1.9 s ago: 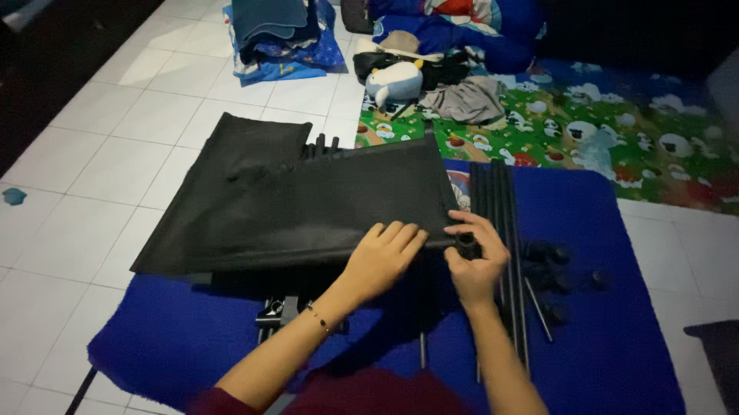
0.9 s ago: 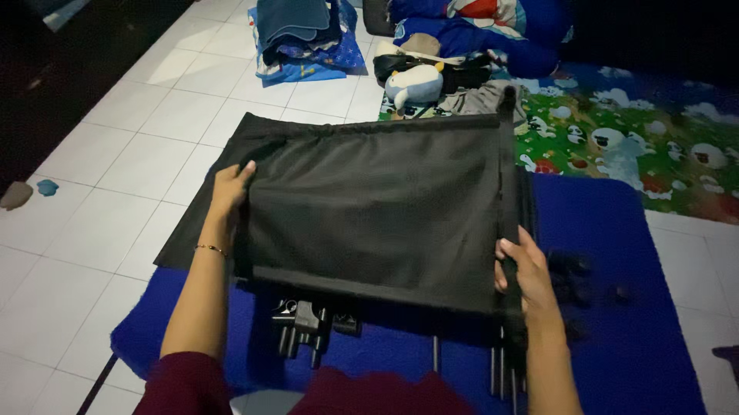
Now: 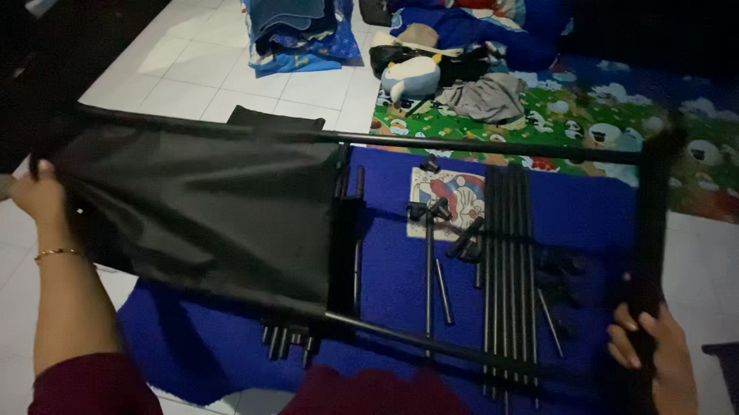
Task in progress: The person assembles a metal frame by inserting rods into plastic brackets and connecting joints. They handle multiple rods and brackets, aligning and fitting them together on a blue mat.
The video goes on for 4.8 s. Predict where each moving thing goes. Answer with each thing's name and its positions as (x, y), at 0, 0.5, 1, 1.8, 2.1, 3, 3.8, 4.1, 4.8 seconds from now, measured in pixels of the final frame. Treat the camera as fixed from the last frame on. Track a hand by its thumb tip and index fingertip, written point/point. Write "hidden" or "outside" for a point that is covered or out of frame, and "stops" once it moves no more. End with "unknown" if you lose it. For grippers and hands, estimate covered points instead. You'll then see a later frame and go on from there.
black fabric shelf panel: (202, 213) (173, 215) (118, 69) (235, 200) (250, 194) (240, 193) stops
black plastic side bracket: (649, 259) hidden hidden (637, 253) (621, 251) (503, 214) (462, 192) (469, 180) (464, 171)
long black metal rod: (445, 348) (497, 310) (505, 261) (457, 282) (442, 292) (326, 235) (316, 269) (299, 259) (272, 269)
long black metal rod: (473, 146) (574, 124) (578, 73) (528, 124) (496, 129) (383, 90) (347, 134) (342, 94) (293, 68)
left hand: (40, 143)/(35, 146) outside outside/(11, 88) (207, 263)/(214, 272) (224, 241)/(215, 251) (431, 292)/(436, 259) (439, 282)/(423, 271) (434, 283)/(415, 272) (431, 282)/(417, 277)
right hand: (638, 311)/(628, 285) (688, 315)/(663, 301) (691, 306)/(668, 283) (627, 288)/(611, 301) (605, 289)/(590, 305) (502, 230)/(493, 229) (457, 261)/(457, 246) (454, 265)/(455, 242) (450, 250)/(451, 240)

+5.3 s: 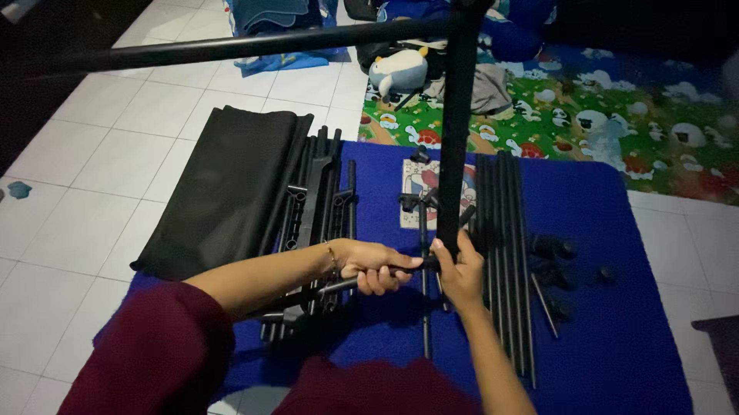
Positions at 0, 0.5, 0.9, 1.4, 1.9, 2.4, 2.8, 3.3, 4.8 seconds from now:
black plastic side bracket: (454, 138) (455, 147) (446, 152) (458, 122) (520, 139) (596, 194) (577, 203) (528, 201) (472, 281)
long black metal rod: (300, 297) (264, 237) (261, 236) (228, 250) (231, 286) (346, 217) (353, 223) (360, 255) (360, 255)
long black metal rod: (231, 48) (317, 48) (297, 52) (262, 34) (455, 19) (565, 56) (480, 55) (426, 84) (301, 210)
left hand: (422, 262)/(394, 276) (420, 249)/(414, 246) (412, 270)/(405, 263) (390, 303)/(373, 294) (404, 244)/(389, 242) (381, 101)/(374, 120) (365, 146)/(351, 120) (395, 184)/(398, 154) (436, 205)/(436, 191)
right hand: (437, 243)/(438, 229) (434, 228)/(432, 226) (424, 239)/(426, 228) (446, 229)/(453, 207) (472, 236)/(470, 244) (528, 260)/(525, 266) (514, 274)/(512, 280) (485, 272)/(485, 278) (451, 196)/(449, 193)

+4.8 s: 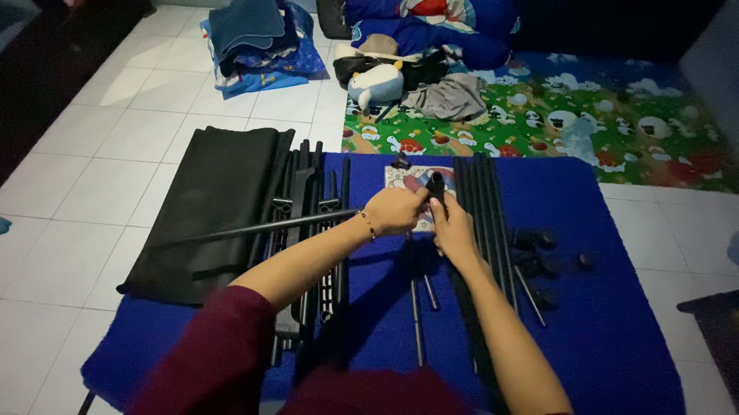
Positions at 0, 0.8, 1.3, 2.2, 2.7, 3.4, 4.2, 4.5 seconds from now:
black plastic side bracket: (460, 282) (437, 250) (482, 272) (510, 263) (584, 226) (453, 258) (367, 251) (362, 252)
long black metal rod: (289, 224) (320, 277) (333, 262) (355, 258) (327, 331) (364, 245) (339, 234) (339, 234)
left hand: (420, 211)/(419, 197) (416, 205)/(411, 222) (404, 218)/(387, 226) (405, 242)/(391, 251) (377, 286)/(373, 312) (362, 217)/(352, 189) (291, 246)/(283, 237) (299, 240)/(282, 234)
right hand: (433, 201)/(431, 199) (428, 202)/(434, 183) (452, 191)/(461, 192) (488, 184)/(495, 183) (626, 144)/(603, 159) (449, 233)/(448, 233) (374, 263)/(375, 256) (370, 263)/(380, 260)

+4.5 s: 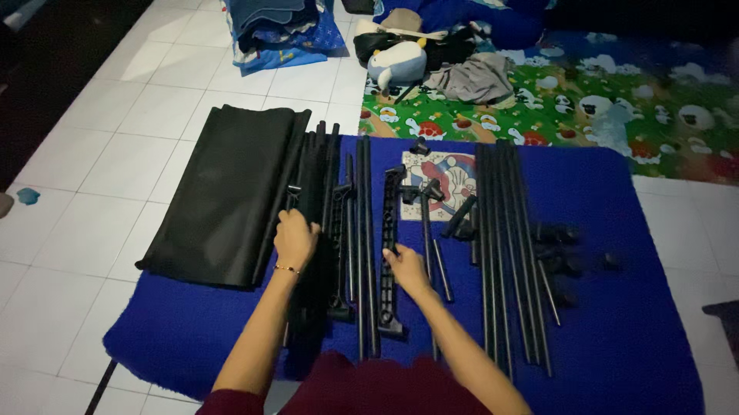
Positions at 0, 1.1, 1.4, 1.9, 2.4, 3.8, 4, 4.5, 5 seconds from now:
black plastic side bracket: (389, 248) (396, 223) stops
long black metal rod: (359, 244) (359, 244) (359, 244) (359, 244) (359, 244) (338, 224) (338, 233) (341, 243) hidden
long black metal rod: (369, 244) (369, 244) (369, 244) (369, 244) (369, 244) (346, 235) (348, 232) (350, 243) hidden
black plastic side bracket: (309, 236) (408, 239) (392, 233) (386, 228) stops
black plastic side bracket: (289, 205) (289, 205) (289, 205) (281, 241) (365, 221) (385, 195) stops
black plastic side bracket: (337, 251) (337, 251) (337, 251) (330, 251) (415, 234) stops
medium black metal rod: (428, 265) (438, 284) (434, 265) (426, 259) (426, 259) (425, 298) (436, 276) stops
black plastic joint connectors: (421, 191) (448, 187) (450, 187) (443, 192) (443, 192) (443, 192) (443, 192) (449, 176) (411, 143)
left hand: (315, 225)/(298, 218) (417, 238)/(404, 208) (398, 238)/(387, 228) (300, 253)/(281, 252) (364, 213)/(357, 204) (347, 231)/(326, 204) (349, 263)/(327, 228) (353, 271)/(327, 229) (353, 268)/(330, 224)
right hand: (387, 251)/(396, 247) (441, 208)/(437, 200) (435, 213)/(436, 202) (321, 266)/(339, 259) (408, 239)/(420, 243) (424, 255)/(425, 230) (427, 246)/(423, 220) (447, 190)/(443, 175) (409, 155)/(402, 144)

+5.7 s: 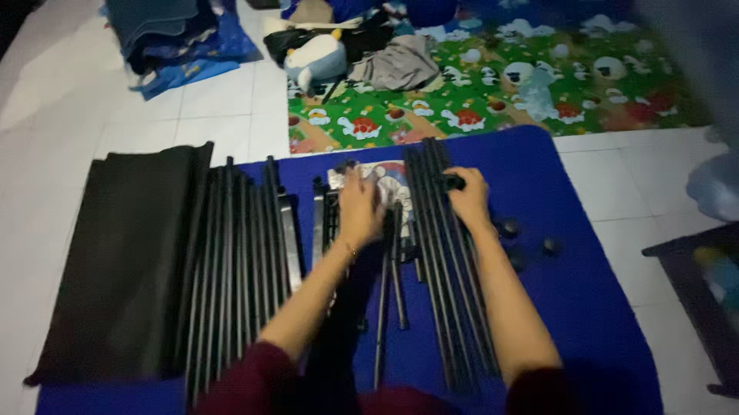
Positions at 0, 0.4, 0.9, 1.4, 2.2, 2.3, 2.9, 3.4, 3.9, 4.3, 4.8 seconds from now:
bunch of black metal rods: (448, 263) (448, 263) (448, 263) (448, 263) (448, 263) (448, 263) (448, 263) (450, 261) (469, 229) (461, 191) (423, 277)
medium black metal rod: (385, 300) (385, 300) hidden hidden (376, 312) (378, 306) (379, 257) (379, 258) (415, 185) (402, 176) (402, 176)
short black tubes: (397, 235) (397, 235) (397, 235) (397, 235) (401, 229) (404, 217) (511, 169) (519, 175) (578, 164) (578, 164) (485, 199)
short black tube: (498, 302) (498, 302) (498, 302) (498, 302) (498, 302) (498, 302) (498, 302) (498, 302) (506, 243) (512, 196) (492, 176)
black plastic joint connectors: (456, 182) (534, 227) (520, 226) stops
black plastic corner connector: (345, 167) (355, 164) (428, 150) (488, 207) hidden hidden hidden hidden hidden hidden hidden
left hand: (381, 201)/(372, 170) (361, 169)/(363, 161) (432, 158)/(430, 145) (492, 194)/(486, 183) (387, 246)/(376, 233) (380, 232)/(369, 216) (378, 237)/(371, 222) (485, 265)/(473, 226) (461, 209)/(443, 176) (388, 183)/(376, 158) (464, 280)/(444, 240)
right hand: (456, 188)/(451, 173) (527, 236)/(521, 214) (421, 262)/(417, 246) (531, 278)/(545, 256) (396, 241)/(414, 238) (395, 231)/(411, 229) (492, 182)/(499, 174) (490, 188)/(522, 175) (474, 172)/(495, 147) (514, 207)/(523, 198) (473, 185)/(505, 169)

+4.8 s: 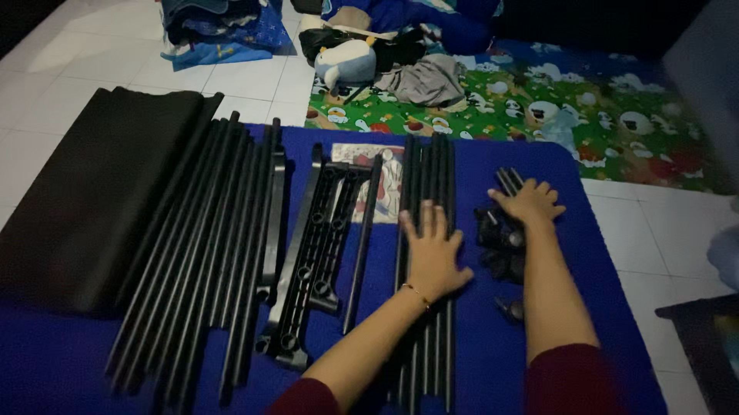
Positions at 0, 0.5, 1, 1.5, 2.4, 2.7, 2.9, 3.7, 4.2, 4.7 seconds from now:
long black metal rod: (88, 319) (88, 319) (88, 319) (88, 319) (180, 321) (119, 310) outside (196, 235) hidden hidden
medium black metal rod: hidden hidden (201, 318) (201, 318) (295, 365) (240, 259) (215, 189) (370, 241) hidden hidden
bunch of black metal rods: (427, 265) (409, 268) (597, 204) hidden hidden hidden hidden (394, 270) (400, 273) (393, 266)
medium black metal rod: (363, 244) (380, 233) hidden hidden hidden hidden hidden hidden hidden hidden
short black tubes: (514, 188) hidden hidden hidden hidden hidden hidden (502, 204) stops
black plastic joint connectors: (497, 228) (515, 221) hidden hidden hidden hidden hidden (490, 251) stops
left hand: (468, 274)/(458, 231) (448, 269)/(446, 227) (450, 143)/(447, 85) (288, 195)/(275, 167) (211, 326)/(212, 323) (206, 292)/(214, 286) (185, 220)/(193, 210) (279, 233)/(263, 224) (274, 233)/(261, 198) (270, 230)/(258, 197)
right hand: (496, 190)/(532, 183) (508, 177)/(554, 160) (447, 91)/(498, 56) (297, 215)/(315, 189) (290, 329)/(294, 319) (240, 250)/(239, 253) (218, 187)/(221, 197) (370, 234)/(393, 219) (341, 249)/(381, 224) (338, 247)/(380, 224)

